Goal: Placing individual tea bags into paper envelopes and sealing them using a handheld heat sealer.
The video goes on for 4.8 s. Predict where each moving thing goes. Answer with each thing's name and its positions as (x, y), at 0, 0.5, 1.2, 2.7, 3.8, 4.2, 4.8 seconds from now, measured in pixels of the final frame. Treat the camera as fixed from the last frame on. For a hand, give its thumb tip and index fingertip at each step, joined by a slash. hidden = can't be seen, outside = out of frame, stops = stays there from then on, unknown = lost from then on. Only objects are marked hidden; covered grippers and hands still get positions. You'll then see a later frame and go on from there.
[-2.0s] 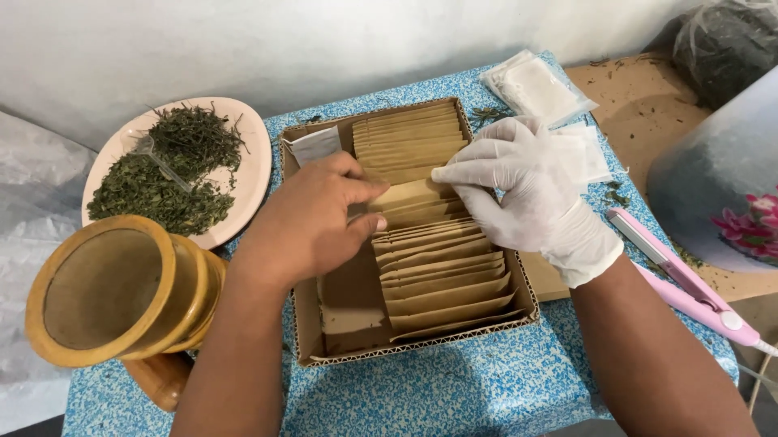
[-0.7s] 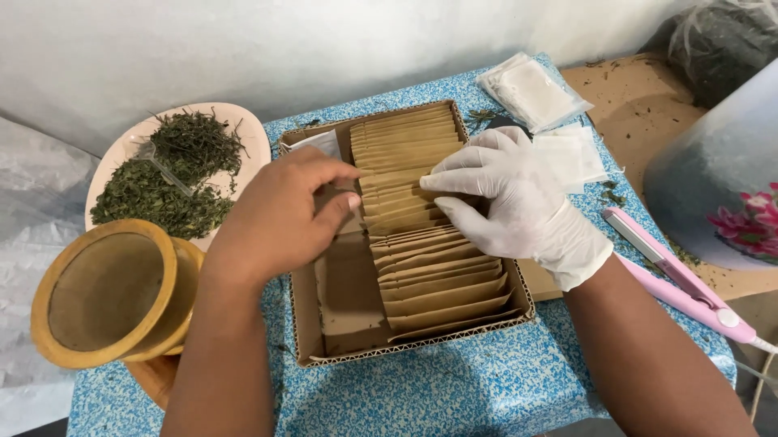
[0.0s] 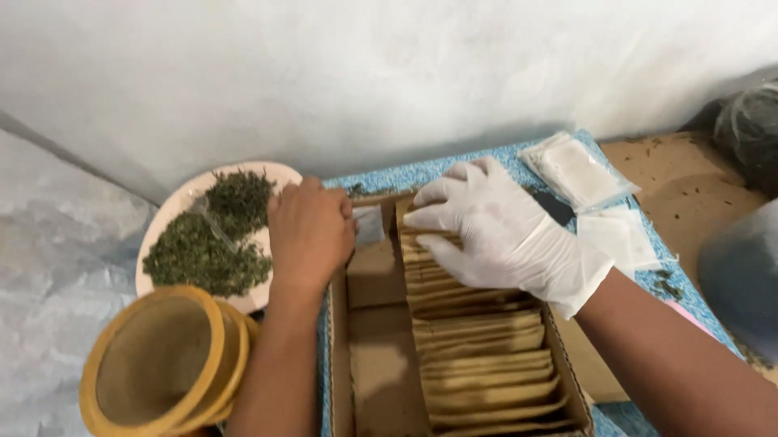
white tea bag with string: (366, 225) (358, 239) (369, 258) (483, 316) stops
pink handheld heat sealer: (688, 318) (688, 318) (688, 318) (688, 318) (688, 318) (769, 395) outside
left hand: (344, 216)/(346, 220) (344, 232)/(341, 234) (349, 258)/(351, 239) (523, 388)/(496, 263) (667, 411)/(626, 287) outside/(698, 310) outside/(730, 319)
right hand: (421, 238)/(407, 230) (400, 233)/(385, 178) (384, 246)/(372, 243) (509, 300)/(499, 277) (652, 336)/(640, 298) (677, 394)/(703, 333) (668, 355)/(704, 295)

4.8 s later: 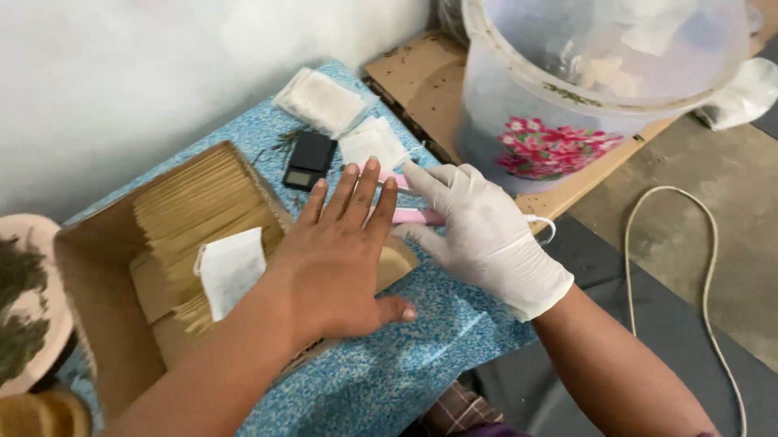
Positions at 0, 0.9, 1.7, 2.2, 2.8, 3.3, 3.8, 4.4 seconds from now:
white tea bag with string: (232, 271) (212, 273) (172, 264) (177, 272) (177, 275) (176, 275) (141, 302) (155, 290)
pink handheld heat sealer: (425, 209) outside outside outside outside outside outside outside
left hand: (417, 312)/(395, 182) (191, 277)/(176, 255) (142, 270)/(110, 261) (149, 272)/(115, 263) (147, 272)/(111, 263) (148, 274)/(112, 262) (163, 294)/(145, 247) (134, 285)/(133, 256)
right hand: (405, 229)/(405, 169) (183, 224)/(154, 181) (218, 237)/(181, 193) (210, 251)/(178, 207) (208, 253)/(172, 207) (205, 256)/(174, 207) (200, 278)/(169, 233) (183, 276)/(196, 239)

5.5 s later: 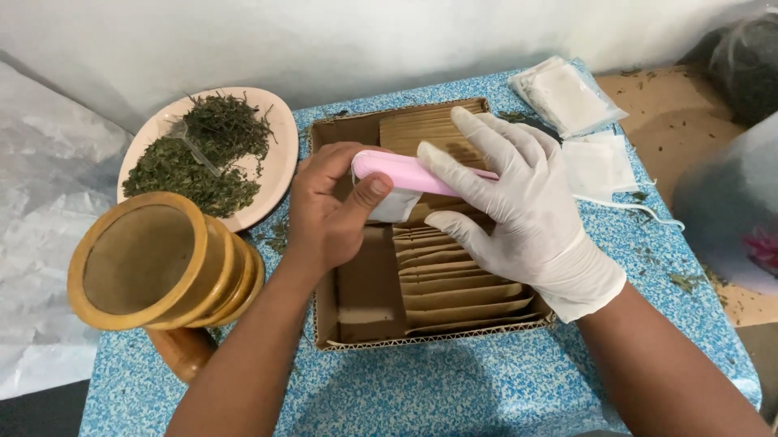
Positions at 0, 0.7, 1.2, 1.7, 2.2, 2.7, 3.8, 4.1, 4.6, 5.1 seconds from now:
right hand: (425, 215)/(425, 151) (438, 212)/(459, 173) (441, 208)/(469, 150) (438, 211)/(459, 175) (445, 199)/(463, 168) (446, 201)/(463, 181) (441, 210)/(460, 176) (445, 207)/(457, 174) (454, 196)/(477, 146) (452, 196)/(460, 169)

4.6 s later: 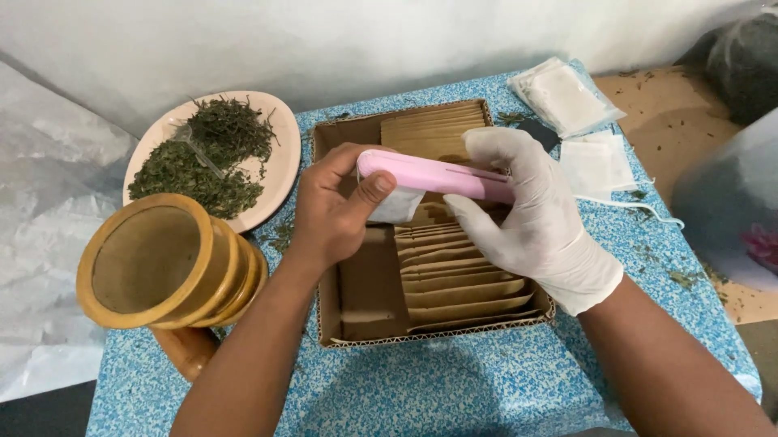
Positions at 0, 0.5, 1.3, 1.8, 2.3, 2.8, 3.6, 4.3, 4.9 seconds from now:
white tea bag with string: (397, 205) (396, 206) (397, 206) (397, 205) (397, 206) (396, 206) (396, 205) (417, 198) (435, 207)
pink handheld heat sealer: (440, 177) (436, 177) (438, 177) (437, 177) (432, 180) (431, 180) (430, 179) (459, 173) (470, 163)
left hand: (390, 176)/(392, 159) (391, 177)/(392, 158) (389, 176)/(391, 159) (389, 178)/(391, 158) (389, 177)/(391, 157) (390, 178)/(392, 156) (390, 176)/(392, 158) (376, 202)/(383, 123) (406, 183)/(402, 134)
right hand: (454, 194)/(476, 145) (452, 195)/(459, 168) (458, 187)/(488, 131) (449, 198)/(455, 165) (440, 208)/(469, 147) (443, 208)/(457, 177) (451, 200)/(465, 150) (490, 178)/(480, 152) (473, 178)/(482, 143)

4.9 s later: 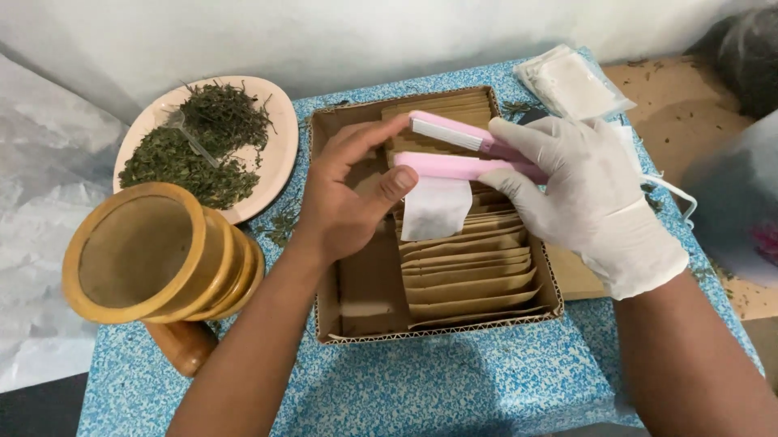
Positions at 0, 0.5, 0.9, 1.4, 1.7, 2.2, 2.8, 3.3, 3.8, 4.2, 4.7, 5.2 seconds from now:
pink handheld heat sealer: (483, 153) (514, 128) (619, 165) (690, 221) (680, 246) (681, 252) (700, 266) stops
empty brown paper envelope: (574, 273) (574, 273) (574, 273) (574, 273) (574, 273) (578, 269) (574, 246) (610, 213) (566, 134) (366, 220) (394, 128) (401, 129)
left hand: (410, 174)/(406, 121) (453, 156)/(445, 76) (570, 175)/(584, 115) (650, 223)/(636, 183) (660, 245)/(656, 209) (579, 260)/(581, 198) (571, 182)/(575, 170) (606, 178)/(610, 160) (534, 85)/(519, 42) (402, 170)/(368, 107) (437, 187)/(349, 55) (426, 182)/(372, 51)
right hand: (479, 169)/(489, 132) (536, 154)/(541, 103) (619, 192)/(653, 139) (667, 246)/(736, 215) (668, 268)/(721, 239) (653, 277)/(709, 233) (574, 284)/(605, 243) (580, 277)/(609, 242) (635, 199)/(697, 125) (412, 156)/(390, 110) (436, 127)/(431, 85) (434, 135)/(430, 85)

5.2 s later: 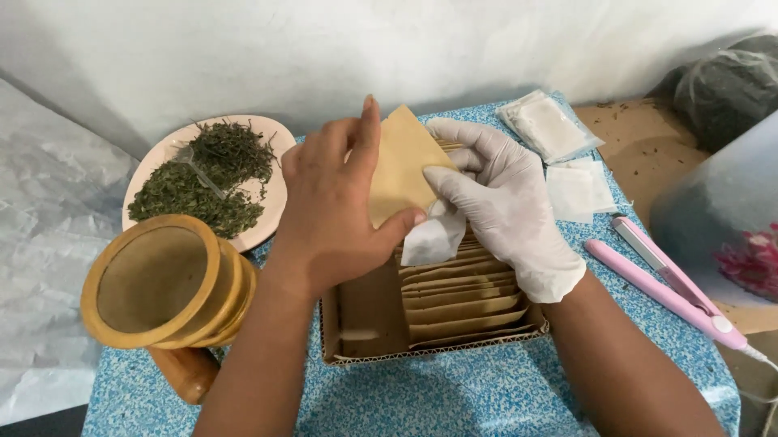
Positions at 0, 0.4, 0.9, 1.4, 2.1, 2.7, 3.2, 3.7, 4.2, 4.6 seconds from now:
empty brown paper envelope: (401, 168) (401, 177) (399, 188) (396, 189) (360, 168) (407, 201) (402, 193) (402, 195) (400, 197) (404, 190)
left hand: (422, 212)/(375, 102) (416, 226)/(386, 114) (419, 232)/(437, 147) (408, 235)/(426, 134) (366, 134)/(311, 129) (415, 253)/(422, 138) (419, 240)/(406, 138) (413, 229)/(427, 155) (413, 230)/(418, 146) (424, 229)/(409, 119)
right hand: (429, 171)/(425, 129) (426, 177)/(427, 132) (431, 174)/(429, 135) (423, 187)/(425, 130) (403, 211)/(402, 178) (438, 174)/(444, 115) (425, 186)/(435, 127) (416, 186)/(453, 109) (415, 193)/(445, 108) (419, 186)/(443, 116)

